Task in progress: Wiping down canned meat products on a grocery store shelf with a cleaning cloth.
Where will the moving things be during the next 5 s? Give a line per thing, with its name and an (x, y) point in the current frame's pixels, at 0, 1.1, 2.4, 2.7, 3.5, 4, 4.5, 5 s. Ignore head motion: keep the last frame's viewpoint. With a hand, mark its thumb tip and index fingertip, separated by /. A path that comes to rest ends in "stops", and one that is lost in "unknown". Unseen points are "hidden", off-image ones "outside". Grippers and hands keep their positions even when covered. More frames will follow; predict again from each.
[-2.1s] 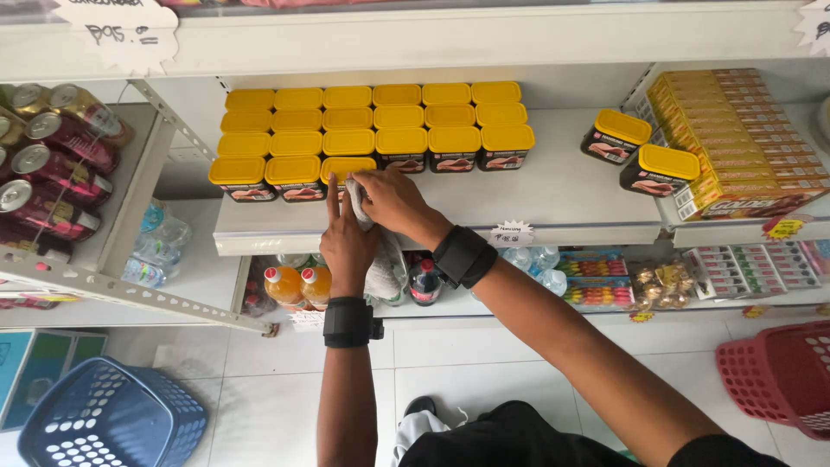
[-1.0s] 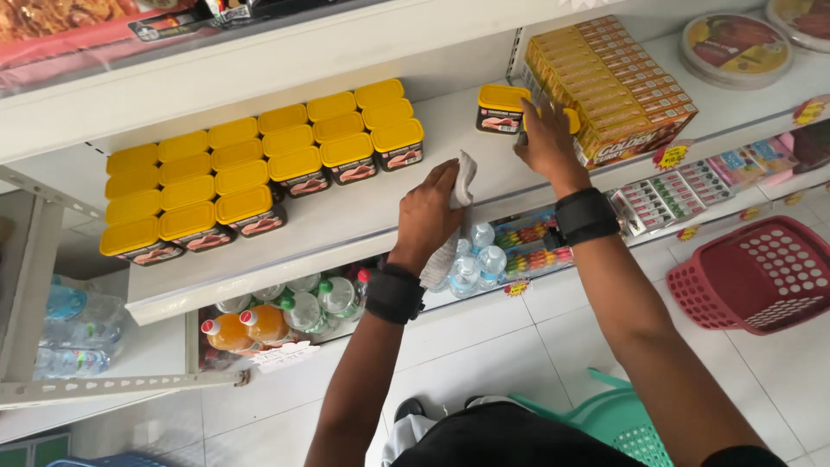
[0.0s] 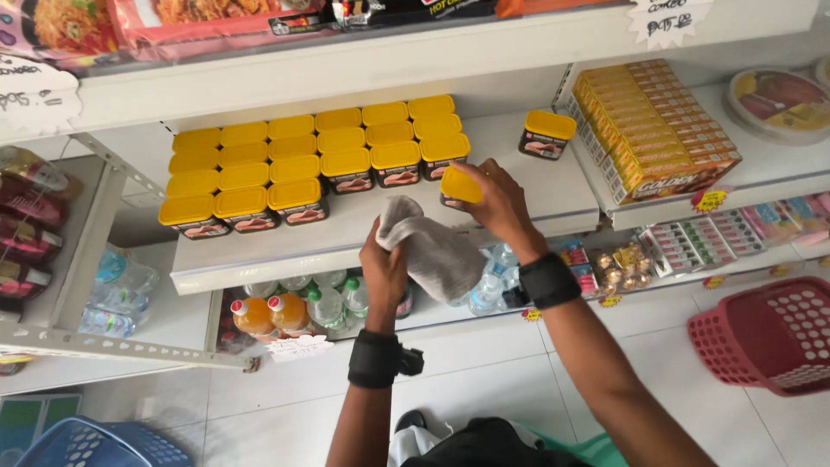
grey cleaning cloth: (431, 250) (397, 270) (400, 274) (417, 278) (433, 282) (409, 285) (416, 290) (430, 281)
meat can with yellow lid: (463, 187) (425, 245) (428, 251) (435, 264) (448, 272) (436, 268) (421, 251) (446, 250)
left hand: (403, 236)/(398, 218) (422, 298)/(396, 264) (397, 280)/(389, 258) (399, 306)/(410, 287) (428, 318)/(429, 281) (419, 302)/(407, 274) (432, 294)/(394, 257) (437, 309)/(430, 278)
right hand: (448, 203)/(455, 161) (424, 249)/(427, 230) (424, 279)/(428, 239) (428, 288)/(427, 240) (435, 298)/(438, 255) (439, 294)/(442, 249) (433, 270)/(435, 226) (437, 287)/(438, 212)

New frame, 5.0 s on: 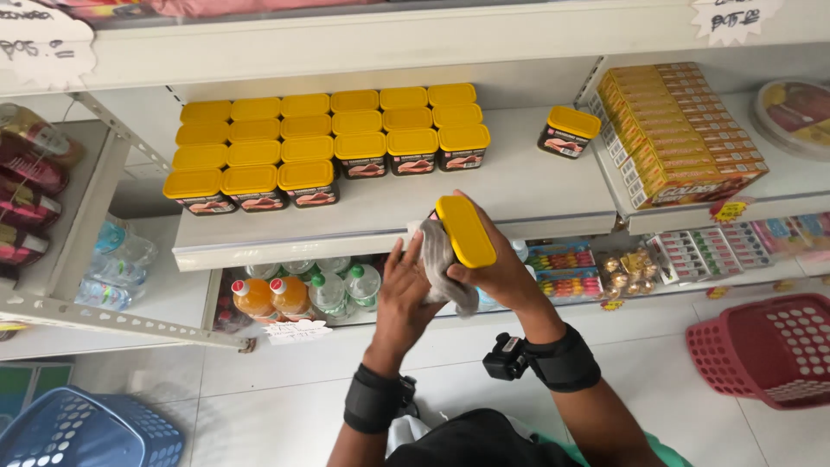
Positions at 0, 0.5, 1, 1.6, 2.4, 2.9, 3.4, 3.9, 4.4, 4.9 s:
grey cleaning cloth: (440, 266) (434, 270) (441, 271) (444, 279) (410, 269) (388, 265) (370, 259) (373, 250) (473, 238) (529, 199)
meat can with yellow lid: (463, 235) (470, 250) (462, 246) (455, 243) (407, 218) (389, 202) (365, 180) (357, 173) stops
meat can with yellow lid: (568, 132) (568, 132) (568, 132) (568, 132) (568, 132) (568, 132) (568, 132) (568, 132) (568, 132) (567, 111)
left hand: (444, 295)/(440, 263) (432, 282)/(432, 263) (434, 284)/(431, 272) (449, 289)/(437, 257) (392, 250)/(381, 226) (387, 250)/(374, 205) (367, 230)/(354, 181) (368, 225)/(350, 171) (491, 193)/(491, 141) (552, 142)/(551, 103)
right hand: (450, 272)/(454, 196) (482, 251)/(452, 215) (467, 255)/(451, 226) (452, 263)/(446, 217) (412, 233)/(415, 197) (388, 218)/(401, 183) (389, 209)/(374, 175) (382, 206)/(367, 165) (504, 184)/(492, 145) (560, 136)/(565, 93)

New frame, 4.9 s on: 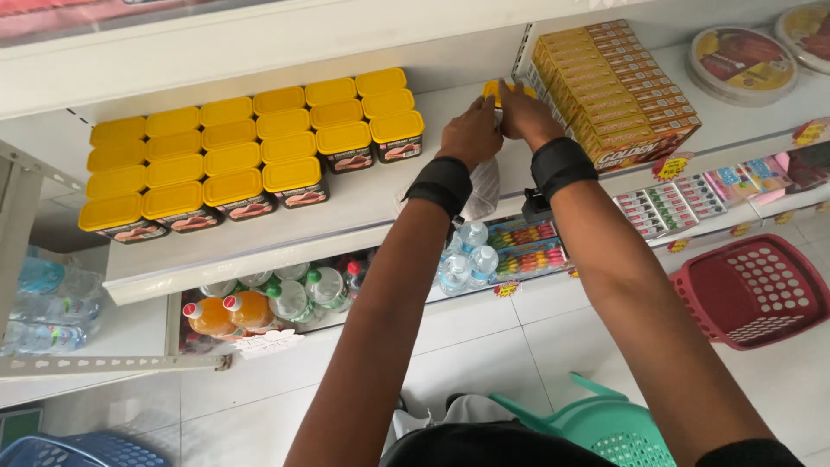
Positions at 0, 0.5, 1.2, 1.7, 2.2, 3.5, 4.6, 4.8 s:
grey cleaning cloth: (481, 192) (469, 212) (378, 265) (342, 256) (339, 244) (293, 259) (335, 284) (315, 262)
meat can with yellow lid: (507, 99) (474, 130) (383, 196) (356, 213) hidden (302, 232) (328, 246) (332, 242)
left hand: (495, 132)/(489, 93) (482, 163)/(477, 134) (380, 221)/(371, 192) (309, 243)/(292, 246) (369, 265)/(328, 217) (324, 267)/(283, 242) (320, 264)/(305, 252) (312, 266)/(312, 256)
right hand: (505, 124)/(504, 80) (488, 140)/(478, 118) (394, 206)/(376, 177) (354, 227)/(353, 188) (344, 237)/(336, 209) (327, 252)/(325, 200) (332, 260)/(329, 223) (337, 259)/(330, 220)

